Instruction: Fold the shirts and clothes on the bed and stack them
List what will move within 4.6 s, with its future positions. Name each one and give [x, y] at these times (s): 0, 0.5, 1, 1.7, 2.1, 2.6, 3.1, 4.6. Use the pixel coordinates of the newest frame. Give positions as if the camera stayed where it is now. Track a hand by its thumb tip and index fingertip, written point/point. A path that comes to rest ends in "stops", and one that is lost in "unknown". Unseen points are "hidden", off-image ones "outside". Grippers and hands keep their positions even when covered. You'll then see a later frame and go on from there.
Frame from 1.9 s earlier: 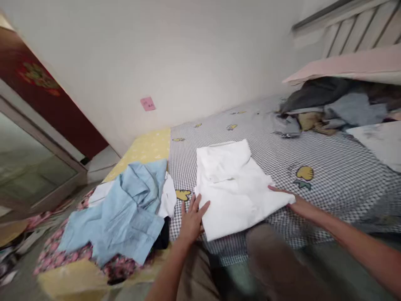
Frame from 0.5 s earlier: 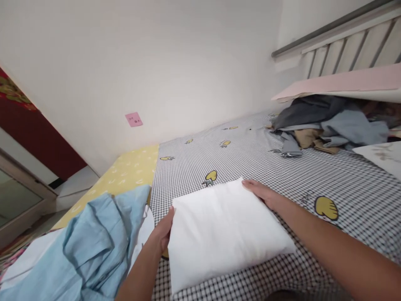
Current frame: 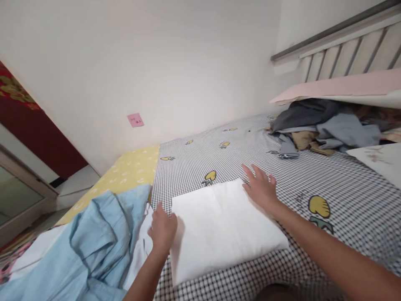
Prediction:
right hand: [243, 182]/[241, 165] [225, 201]/[223, 191] [237, 211]/[232, 199] [249, 218]/[243, 206] stops

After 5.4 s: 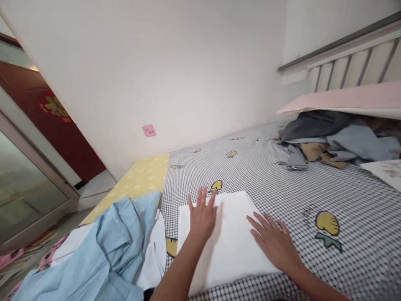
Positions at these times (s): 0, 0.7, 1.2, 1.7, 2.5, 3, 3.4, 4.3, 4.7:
left hand: [212, 205]/[212, 191] [193, 214]/[189, 206] [204, 210]/[200, 198] [228, 240]/[229, 225] [227, 238]/[227, 222] stops
right hand: [254, 230]/[248, 218] [255, 230]/[248, 218] [254, 228]/[248, 216] [266, 211]/[264, 198] [257, 194]/[249, 196] [283, 231]/[277, 215] unknown

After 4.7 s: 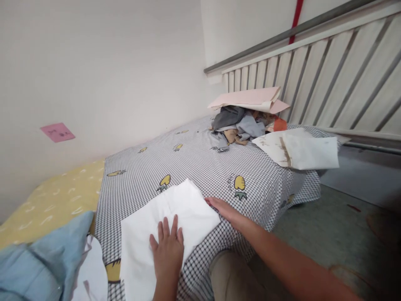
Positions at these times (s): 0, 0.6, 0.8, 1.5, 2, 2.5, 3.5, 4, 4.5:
left hand: [178, 231]/[175, 217] [177, 232]/[175, 217] [177, 232]/[175, 217] [181, 230]/[176, 217] [183, 229]/[176, 218] [147, 264]/[144, 249] outside/[122, 286] [115, 287]/[126, 275] [130, 264]/[132, 269]
right hand: [209, 196]/[203, 200] [205, 204]/[206, 206] [212, 202]/[206, 190] [185, 197]/[186, 187] [197, 217]/[197, 205] [195, 216]/[196, 204] [195, 216]/[197, 203] [195, 215]/[196, 204] [194, 214]/[193, 202]

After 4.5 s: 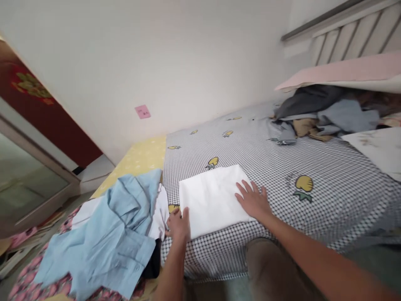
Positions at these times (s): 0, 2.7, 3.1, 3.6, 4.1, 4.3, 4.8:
white shirt: [214, 199] [275, 171] [276, 170] [288, 172] [291, 166] [292, 165] [285, 169]
right hand: [238, 193]/[237, 183] [332, 162]/[315, 160] [325, 150]/[322, 150] [346, 165]/[329, 159] [274, 183]/[271, 181] [270, 178]/[271, 171] [256, 184]/[252, 184]

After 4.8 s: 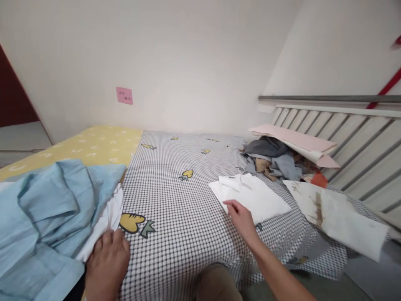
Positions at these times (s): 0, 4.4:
left hand: [120, 245]/[122, 246] [122, 248]/[123, 238]
right hand: [226, 206]/[222, 206] [191, 234]/[190, 215]

